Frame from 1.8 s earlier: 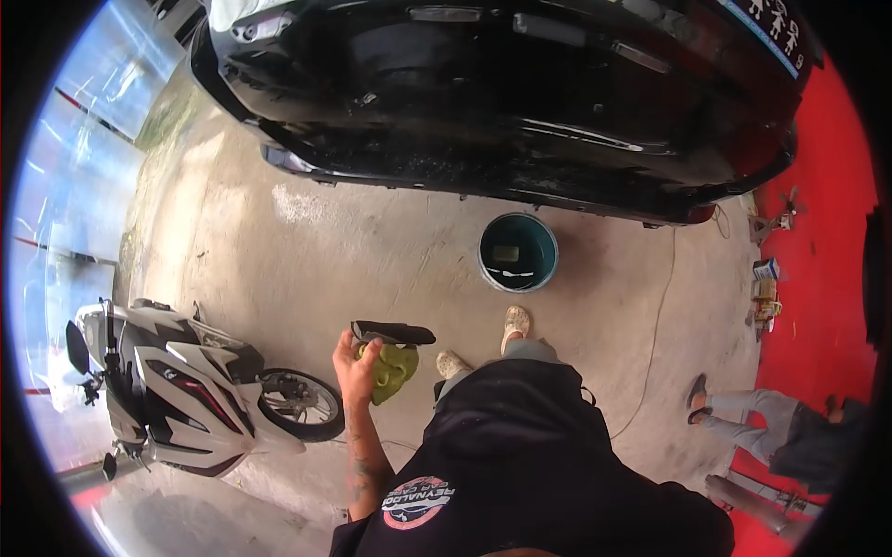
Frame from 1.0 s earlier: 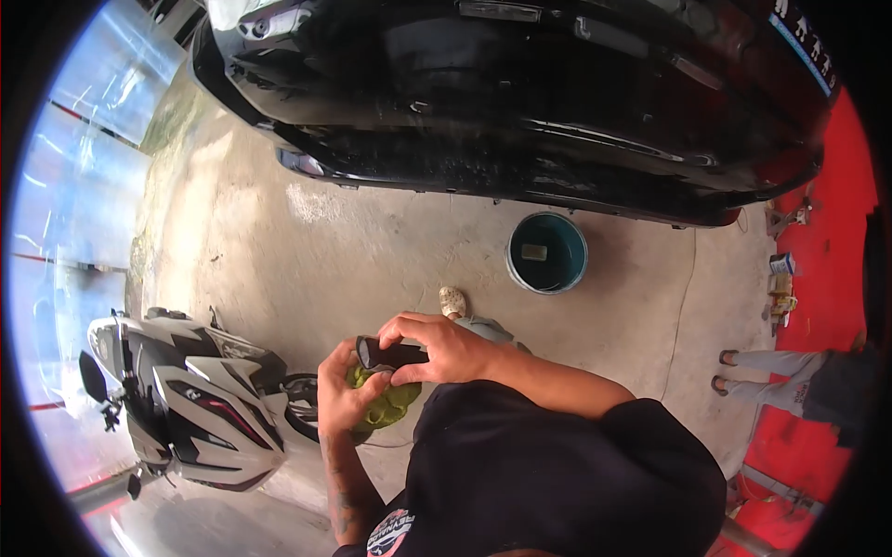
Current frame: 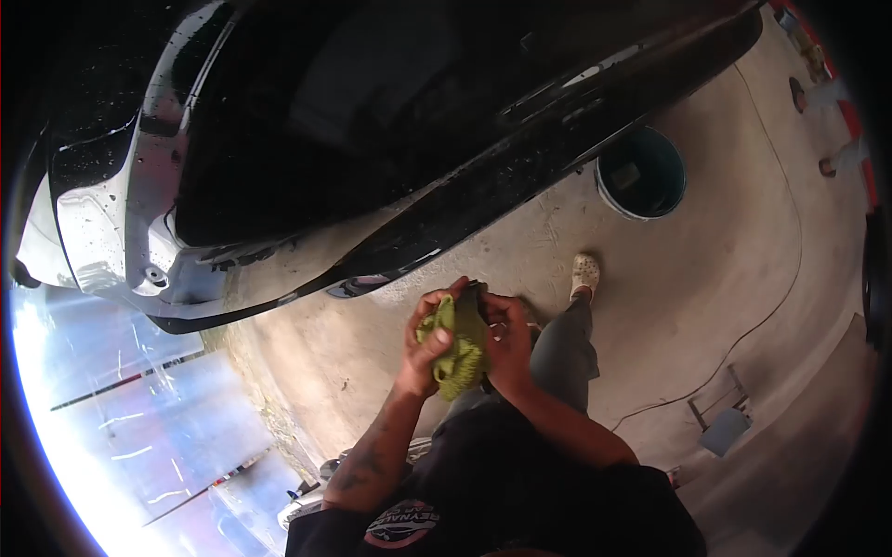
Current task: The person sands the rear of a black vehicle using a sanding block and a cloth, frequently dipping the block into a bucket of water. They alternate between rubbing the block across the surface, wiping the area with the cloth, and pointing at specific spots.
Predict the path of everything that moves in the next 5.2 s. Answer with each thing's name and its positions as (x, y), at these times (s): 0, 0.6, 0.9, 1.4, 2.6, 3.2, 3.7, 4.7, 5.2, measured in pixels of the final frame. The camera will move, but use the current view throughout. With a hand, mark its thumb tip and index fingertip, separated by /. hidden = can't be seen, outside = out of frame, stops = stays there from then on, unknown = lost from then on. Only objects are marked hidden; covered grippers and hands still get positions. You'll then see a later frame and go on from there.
green cloth: (459, 347) (468, 332) (469, 333) (481, 329) (483, 332) (499, 332) (265, 183) (271, 198) (239, 251)
black sanding block with sandpaper: (478, 309) (504, 326) (498, 327) (511, 323) (511, 321) (519, 293) (578, 329) (438, 80) (418, 20)
left hand: (444, 334)/(455, 292) (483, 339)/(474, 286) (490, 333)/(476, 285) (504, 327)/(489, 283) (502, 321)/(488, 283) (526, 361)/(501, 297) (316, 207)/(332, 158) (316, 218)/(336, 189) (285, 263)/(289, 254)
right hand: (470, 323)/(485, 296) (502, 319)/(511, 290) (504, 321)/(500, 297) (513, 326)/(515, 297) (514, 338)/(516, 306) (506, 328)/(526, 297) (583, 318)/(594, 297) (428, 114)/(453, 58) (393, 46)/(428, 4)

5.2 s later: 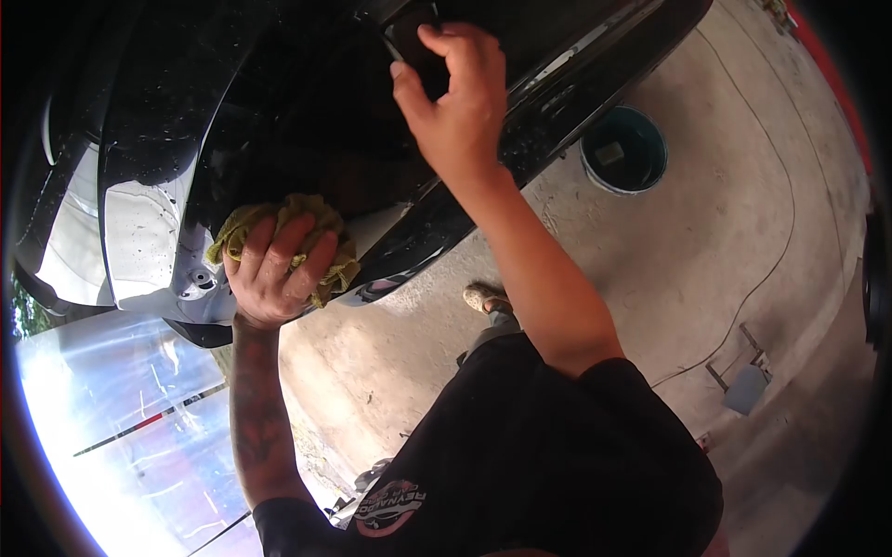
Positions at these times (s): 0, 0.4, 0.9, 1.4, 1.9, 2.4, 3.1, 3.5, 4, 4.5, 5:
black sanding block with sandpaper: (417, 49) (399, 62) (406, 56) (407, 54) (394, 76) (367, 122) (398, 140) (409, 148) (405, 134) (351, 104) (333, 129)
right hand: (400, 70)/(424, 36) (386, 86)/(400, 52) (393, 74)/(407, 41) (387, 83)/(410, 49) (386, 102)/(401, 66) (378, 157)/(359, 133) (388, 168)/(372, 144) (395, 170)/(383, 144) (392, 157)/(386, 130) (355, 137)/(349, 103) (339, 156)/(338, 123)

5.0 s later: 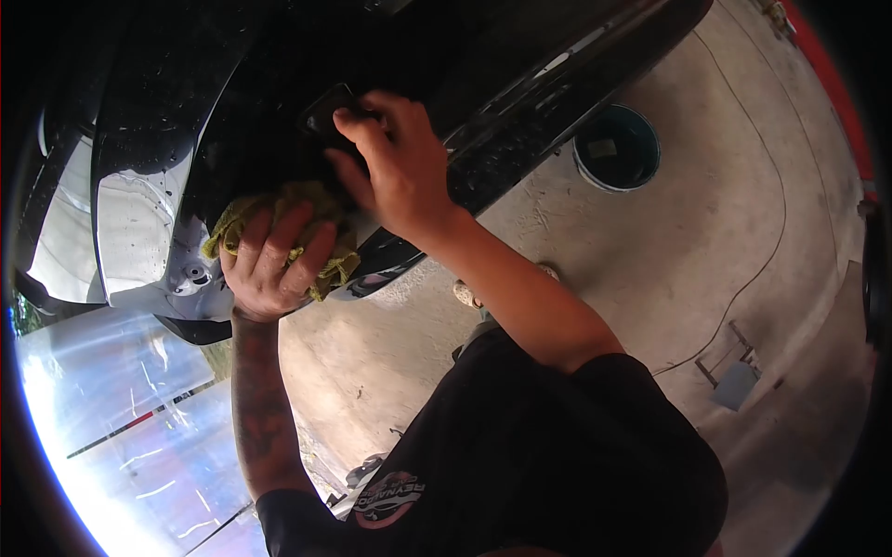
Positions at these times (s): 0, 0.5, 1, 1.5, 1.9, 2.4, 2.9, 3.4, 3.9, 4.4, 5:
green cloth: (283, 234) (284, 234) (285, 234) (286, 236) (291, 238) (297, 243) (296, 240) (303, 245) (297, 238) (347, 151) (470, 46)
black sanding block with sandpaper: (336, 120) (415, 39) (416, 41) (416, 61) (439, 33) (463, 25) (468, 61) (456, 63) (441, 89) (572, 264) (662, 302)
left hand: (327, 243)/(329, 227) (329, 243)/(331, 228) (328, 244)/(331, 228) (323, 246)/(330, 228) (318, 249)/(317, 223) (321, 252)/(317, 222) (310, 248)/(318, 217) (322, 249)/(323, 221) (309, 246)/(320, 218) (355, 154)/(389, 113) (478, 49)/(522, 31)
right hand: (340, 148)/(341, 114) (396, 64)/(420, 32) (401, 77)/(418, 44) (404, 87)/(423, 53) (425, 71)/(454, 33) (440, 63)/(479, 30) (441, 99)/(482, 59) (431, 100)/(471, 63) (419, 122)/(449, 86) (563, 281)/(570, 253) (653, 305)/(668, 296)

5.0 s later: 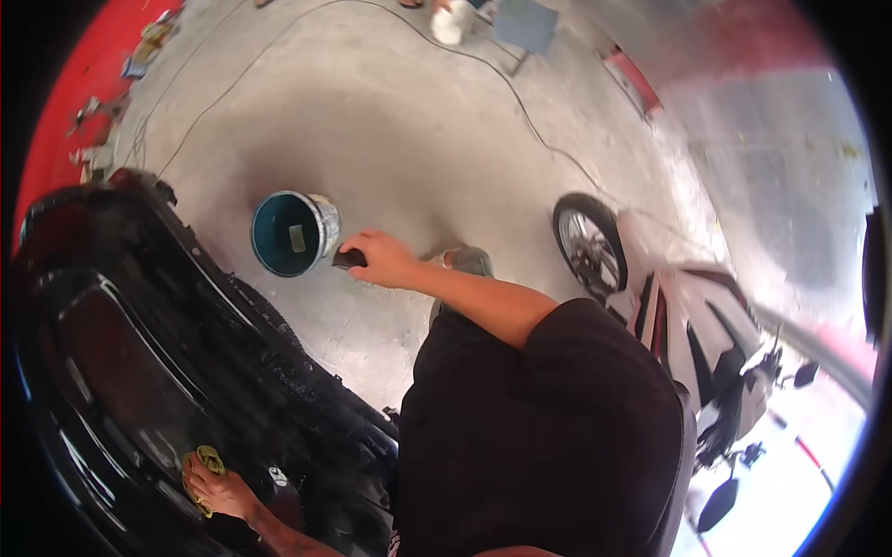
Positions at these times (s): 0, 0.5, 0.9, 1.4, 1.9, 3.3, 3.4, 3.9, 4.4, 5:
green cloth: (205, 476) (224, 485) (273, 500) (315, 435) (334, 436) (379, 488) (383, 487) (362, 498) outside outside
black sanding block with sandpaper: (351, 259) (397, 306) (395, 313) (354, 400) (350, 408) (393, 458) (403, 462) (363, 475) (234, 490) (205, 489)
left hand: (205, 467)/(189, 454) (243, 476)/(210, 468) (287, 494)/(264, 488) (307, 430)/(289, 422) (309, 453)/(309, 417) (382, 483)/(369, 487) (385, 483)/(368, 485) (366, 494)/(334, 486) outside (197, 556)/(176, 544)
right hand: (355, 272)/(346, 252) (374, 301)/(373, 277) (374, 301)/(373, 288) (328, 392)/(329, 389) (320, 407)/(315, 393) (355, 459)/(356, 452) (357, 461)/(359, 452) (337, 480)/(333, 468) (241, 493)/(221, 482) (214, 495)/(196, 486)

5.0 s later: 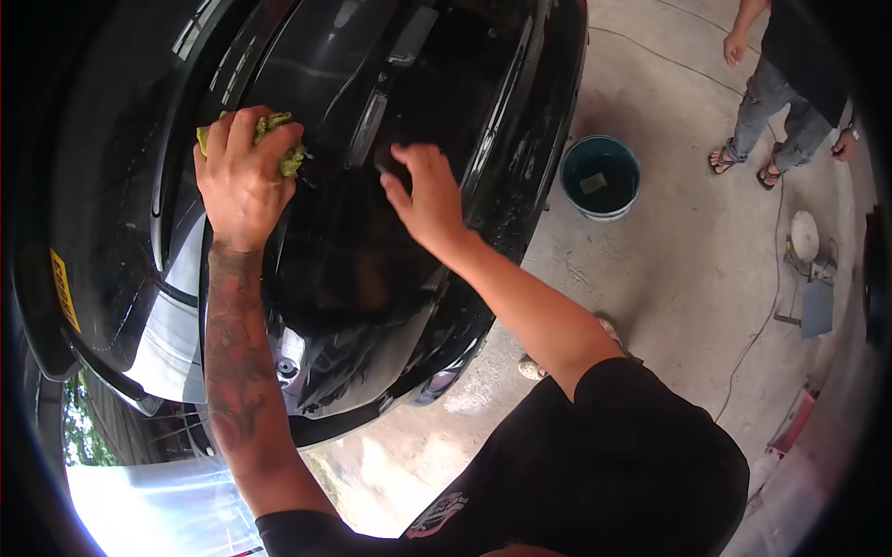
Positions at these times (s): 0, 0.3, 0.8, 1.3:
green cloth: (258, 142) (255, 144) (232, 236) (233, 234)
black sanding block with sandpaper: (394, 167) (397, 157) (382, 177) (380, 204)
left hand: (273, 166)/(293, 125) (273, 166)/(291, 127) (258, 244)/(255, 206) (259, 248)/(258, 202)
right hand: (387, 181)/(396, 153) (386, 168)/(395, 142) (376, 192)/(383, 165) (377, 218)/(385, 188)

